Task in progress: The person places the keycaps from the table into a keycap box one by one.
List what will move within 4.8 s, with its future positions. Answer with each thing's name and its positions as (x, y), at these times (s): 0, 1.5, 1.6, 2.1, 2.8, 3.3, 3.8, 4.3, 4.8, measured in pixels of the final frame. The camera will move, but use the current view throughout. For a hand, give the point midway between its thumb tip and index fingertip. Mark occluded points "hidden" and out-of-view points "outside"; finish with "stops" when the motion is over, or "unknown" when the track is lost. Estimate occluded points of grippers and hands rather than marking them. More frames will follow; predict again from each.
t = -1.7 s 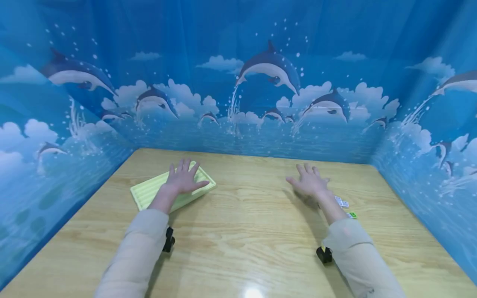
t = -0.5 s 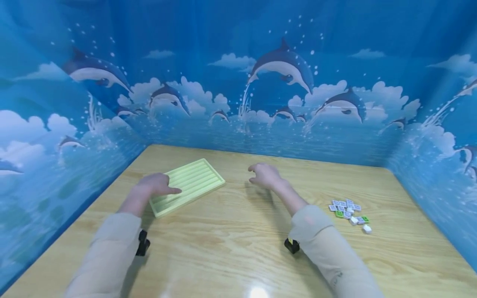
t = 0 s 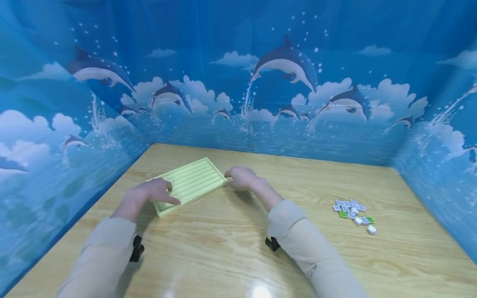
light green ridged keycap tray: (188, 185) (194, 187) (196, 187) (208, 186) (224, 185) (235, 187) (247, 188) (258, 188) (270, 189)
left hand: (174, 199) (181, 203) (182, 204) (194, 202) (208, 198) (219, 199) (230, 199) (241, 199) (251, 200)
right hand: (226, 180) (227, 194) (229, 194) (240, 195) (257, 197) (268, 202) (279, 205) (290, 208) (301, 211)

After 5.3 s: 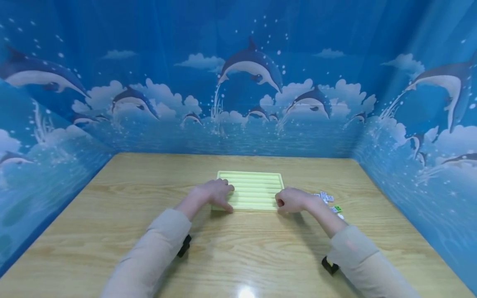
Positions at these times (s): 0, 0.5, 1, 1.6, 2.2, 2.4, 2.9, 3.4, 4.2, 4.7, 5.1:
white keycap: (312, 196) (312, 196) (312, 196) (312, 196) (312, 196) (312, 196) (312, 196) (307, 194) (291, 181) (281, 179) (277, 179)
right hand: (282, 209) (282, 211) (286, 210) (286, 207) (283, 203) (288, 195) (308, 190) (308, 195) (291, 181) (280, 181) (277, 182)

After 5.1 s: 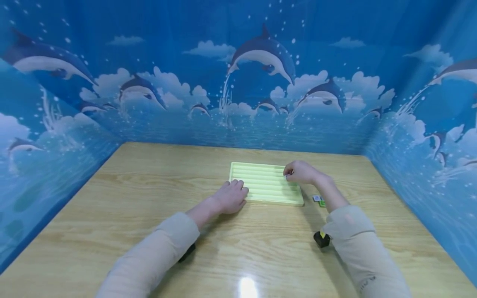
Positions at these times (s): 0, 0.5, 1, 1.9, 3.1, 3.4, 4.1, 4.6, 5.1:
white keycap: (287, 176) (278, 175) (269, 173) (255, 167) (251, 166) (247, 165) (241, 163) (240, 164) (238, 166)
right hand: (285, 178) (274, 176) (266, 173) (252, 167) (248, 166) (245, 166) (239, 165) stops

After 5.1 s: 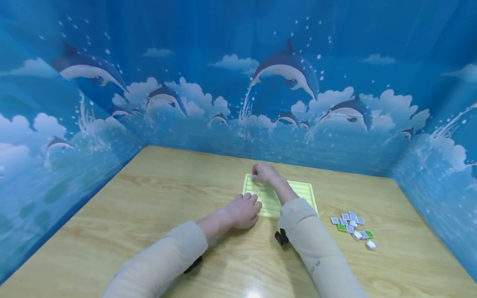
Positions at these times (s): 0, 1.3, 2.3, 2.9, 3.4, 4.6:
right hand: (253, 178) (250, 179) (266, 174) (304, 188) (331, 212) (340, 219)

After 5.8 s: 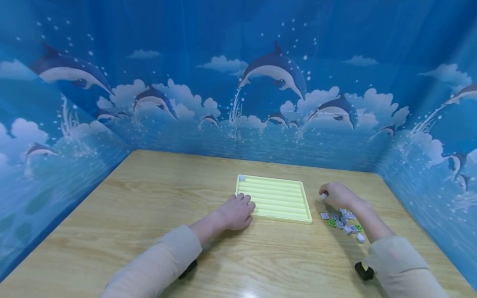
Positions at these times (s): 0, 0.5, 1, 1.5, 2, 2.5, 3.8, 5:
white keycap: (323, 196) (314, 186) (303, 182) (295, 182) (286, 177) (278, 177) (253, 177) (250, 177)
right hand: (322, 197) (310, 188) (299, 184) (292, 183) (283, 177) (275, 177) (251, 178) (249, 179)

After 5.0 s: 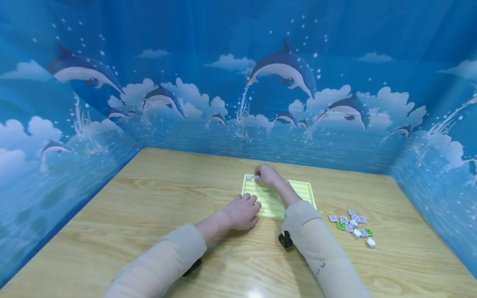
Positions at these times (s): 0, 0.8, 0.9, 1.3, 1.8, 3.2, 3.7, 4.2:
right hand: (256, 179) (255, 179) (254, 179) (255, 179) (253, 179) (290, 186) (316, 202) (331, 214)

